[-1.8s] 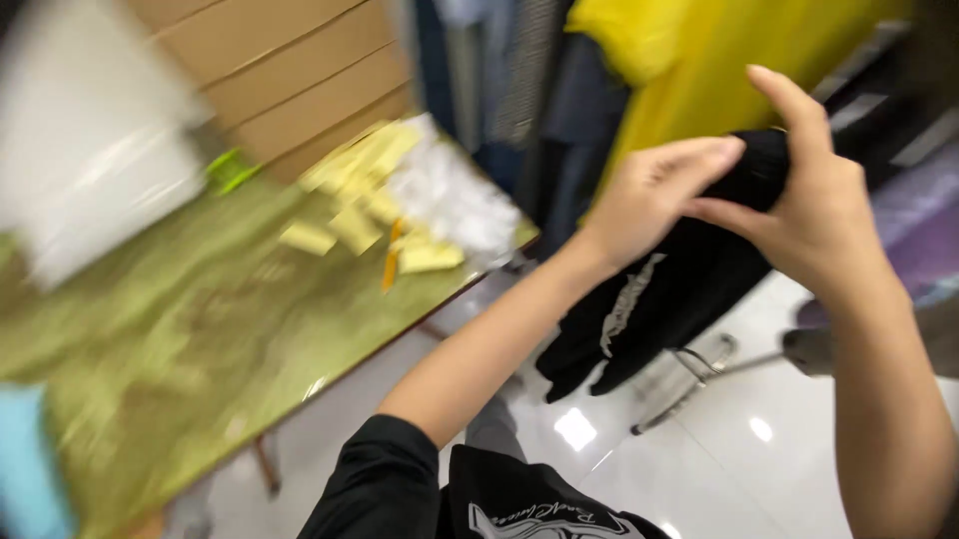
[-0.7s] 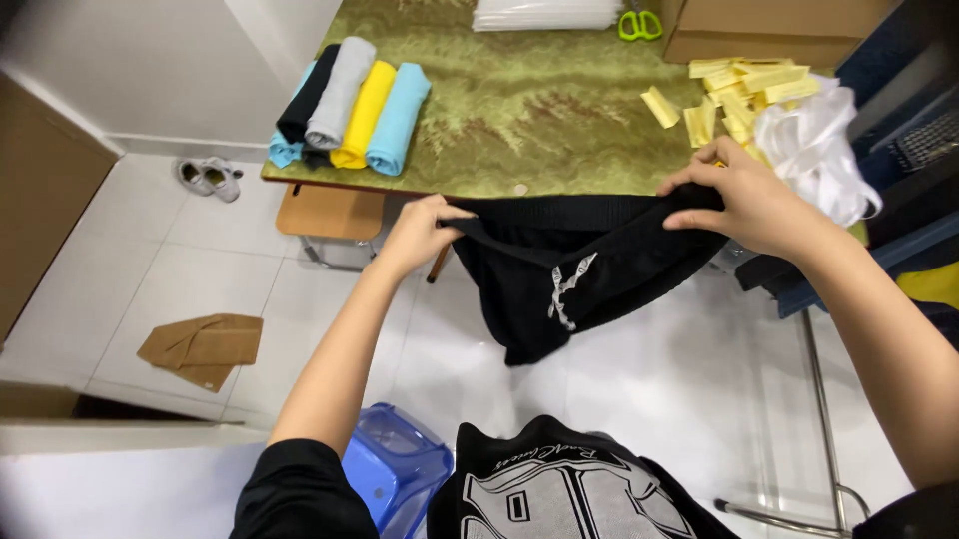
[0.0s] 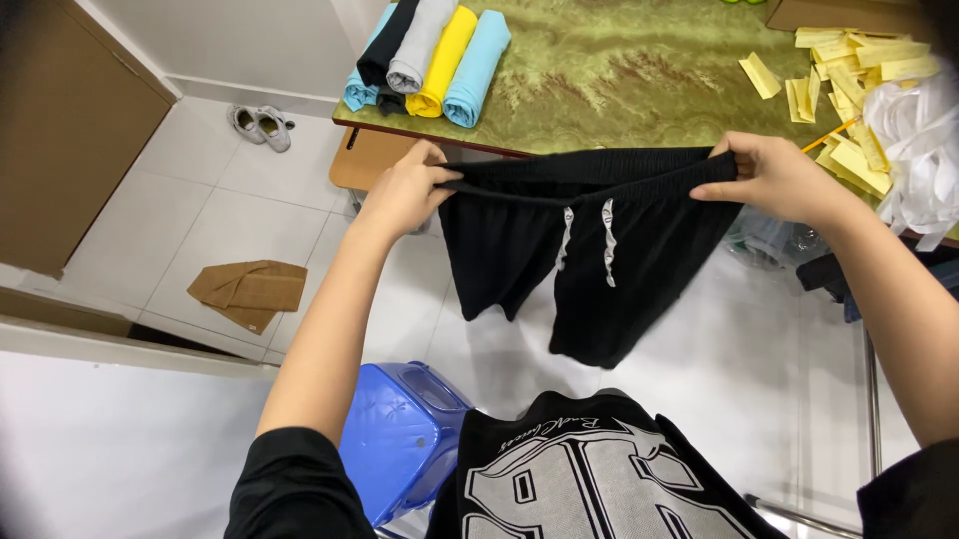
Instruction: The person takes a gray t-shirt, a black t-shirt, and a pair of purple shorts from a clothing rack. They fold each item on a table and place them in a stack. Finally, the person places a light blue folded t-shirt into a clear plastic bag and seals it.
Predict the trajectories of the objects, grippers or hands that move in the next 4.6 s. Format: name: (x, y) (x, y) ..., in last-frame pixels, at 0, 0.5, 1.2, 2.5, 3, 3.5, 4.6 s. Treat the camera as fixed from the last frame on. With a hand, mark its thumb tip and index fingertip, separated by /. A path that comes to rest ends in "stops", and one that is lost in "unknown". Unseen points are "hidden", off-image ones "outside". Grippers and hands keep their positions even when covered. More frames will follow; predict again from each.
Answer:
black drawstring shorts: (577, 240) (570, 253) (561, 256) (641, 177) (682, 108) (678, 18) (629, 52)
left hand: (450, 191)/(459, 176) (423, 185)/(429, 190) (574, 171)/(578, 144) (543, 239)/(538, 222) (535, 158)/(535, 154) (558, 32)/(561, 40) (559, 59)/(546, 62)
right hand: (697, 197)/(716, 182) (706, 197)/(698, 192) (598, 150)/(603, 129) (757, 46)/(761, 27) outside unknown

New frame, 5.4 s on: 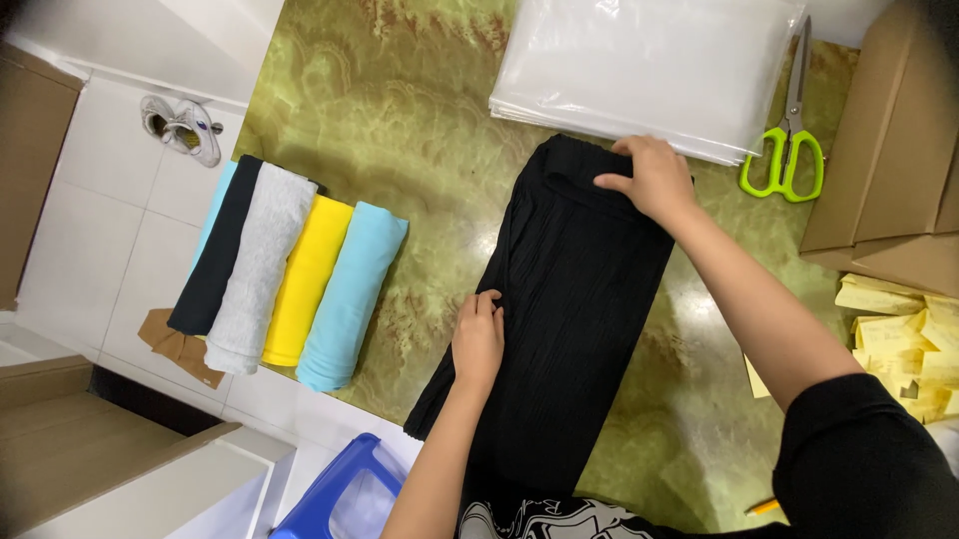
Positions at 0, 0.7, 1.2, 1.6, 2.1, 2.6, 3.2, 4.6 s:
black drawstring shorts: (562, 314) (549, 341) (550, 335) (536, 359) (524, 379) (530, 371) (527, 392) (520, 398)
left hand: (496, 308)/(494, 298) (518, 267)/(504, 260) (500, 246)/(496, 239) (475, 245)/(482, 246) (493, 298)/(490, 251) (486, 301)/(495, 272) (479, 344)/(485, 329) (478, 371)/(488, 313)
right hand: (600, 178)/(614, 152) (563, 287)/(548, 270) (597, 268)/(617, 227) (586, 318)/(572, 298) (579, 351)/(597, 350) (577, 342)/(599, 302) (572, 374)/(601, 334) (553, 390)/(570, 332)

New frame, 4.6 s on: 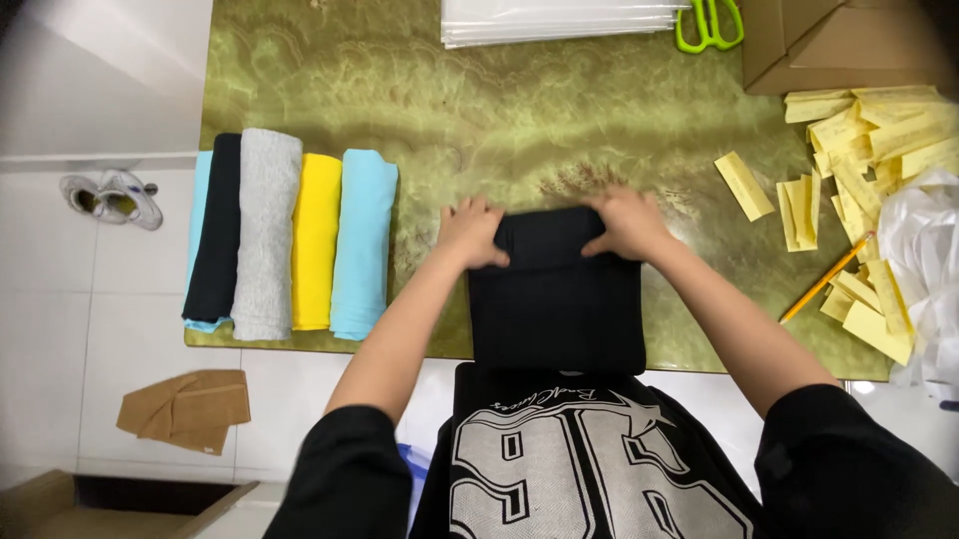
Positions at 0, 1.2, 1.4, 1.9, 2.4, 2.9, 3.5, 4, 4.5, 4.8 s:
black drawstring shorts: (554, 277) (542, 268) (542, 278) (549, 297) (555, 235) (544, 254) (549, 293) (538, 263) (575, 291) (622, 263)
left hand: (509, 263)/(501, 212) (496, 242)/(495, 175) (496, 251)/(492, 200) (499, 302)/(500, 268) (506, 217)/(513, 162) (510, 250)/(491, 239) (526, 309)/(512, 242) (515, 284)/(502, 241) (552, 344)/(563, 275) (608, 322)/(607, 253)
right hand: (583, 257)/(581, 203) (560, 231)/(559, 187) (566, 238)/(561, 205) (594, 310)/(619, 241) (592, 218)/(626, 156) (591, 239)/(594, 192) (594, 293)/(598, 243) (587, 261)/(572, 212) (620, 309)/(604, 268) (670, 270)/(683, 227)

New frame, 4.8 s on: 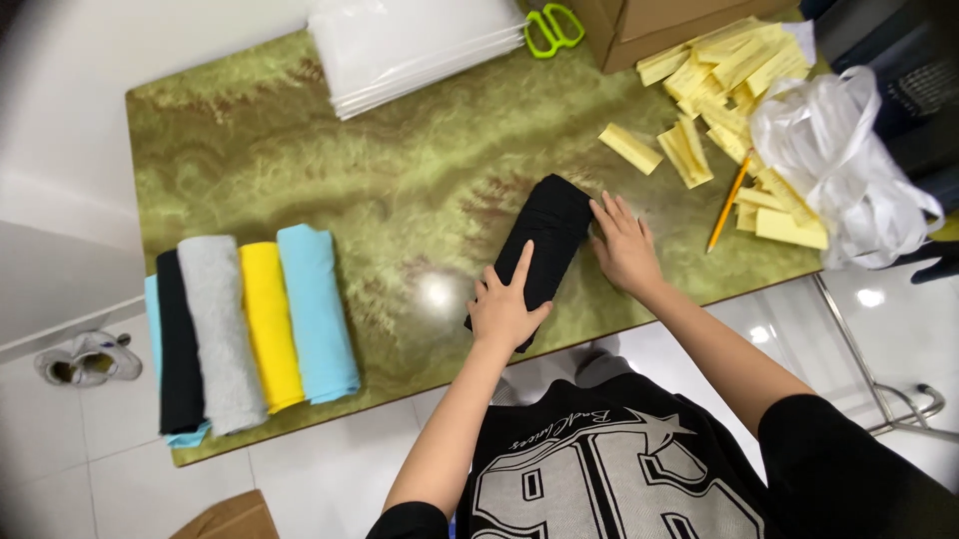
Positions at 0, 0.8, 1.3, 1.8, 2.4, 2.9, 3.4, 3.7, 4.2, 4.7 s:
black drawstring shorts: (539, 247) (650, 147) (683, 136) (709, 133) stops
left hand: (549, 303)/(527, 243) (695, 165)/(643, 131) (712, 148)/(668, 118) (956, 195)/outside outside unknown
right hand: (594, 242)/(589, 202) (682, 150)/(676, 127) (733, 171)/(727, 157) outside unknown

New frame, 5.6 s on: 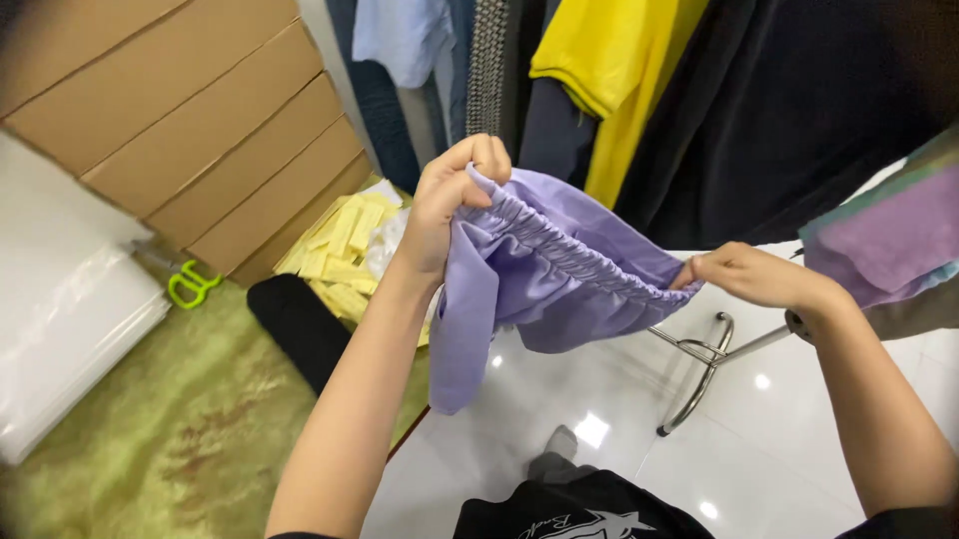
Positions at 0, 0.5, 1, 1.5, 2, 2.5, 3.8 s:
light purple shorts: (547, 277) (463, 400) (387, 445) (399, 472) outside outside (236, 497)
left hand: (489, 198)/(466, 190) (206, 509)/(178, 519) outside outside outside outside outside
right hand: (687, 258)/(678, 293) (527, 355)/(529, 329) (391, 441)/(388, 425) (370, 499)/(366, 496) outside outside outside/(95, 505)

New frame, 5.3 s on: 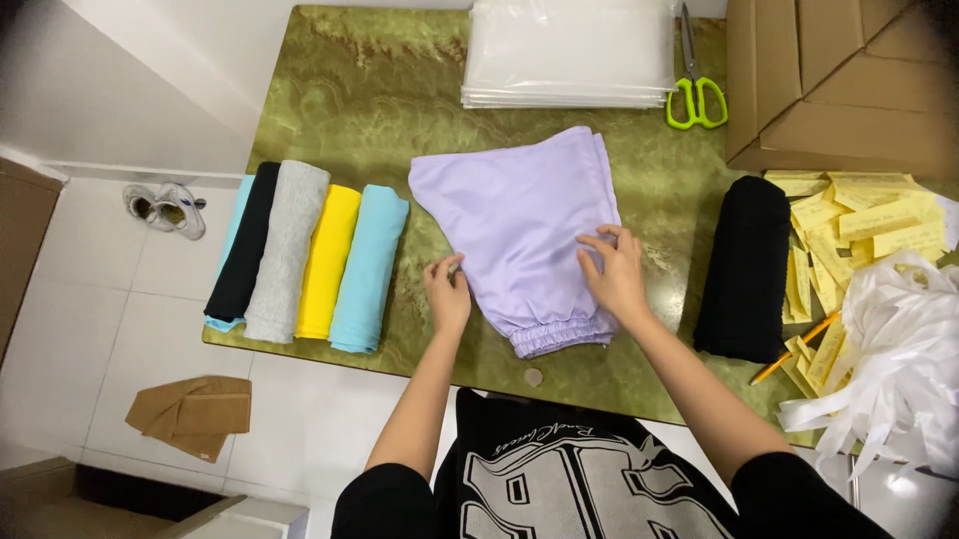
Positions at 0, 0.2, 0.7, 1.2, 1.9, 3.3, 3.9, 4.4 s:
light purple shorts: (527, 240) (520, 240) (526, 244) (540, 231) (539, 228) (534, 204) (534, 205) (539, 226)
left hand: (460, 274)/(461, 258) (449, 236)/(429, 229) (455, 202)/(433, 195) (507, 233)/(484, 204) (522, 277)/(487, 211) (511, 240)/(509, 229) (493, 240)/(486, 235) (481, 255)/(475, 249)
right hand: (577, 258)/(575, 244) (570, 248)/(562, 230) (575, 262)/(572, 230) (552, 318)/(551, 289) (556, 328)/(536, 308) (542, 263)/(544, 258) (567, 254)/(577, 240) (530, 282)/(528, 260)

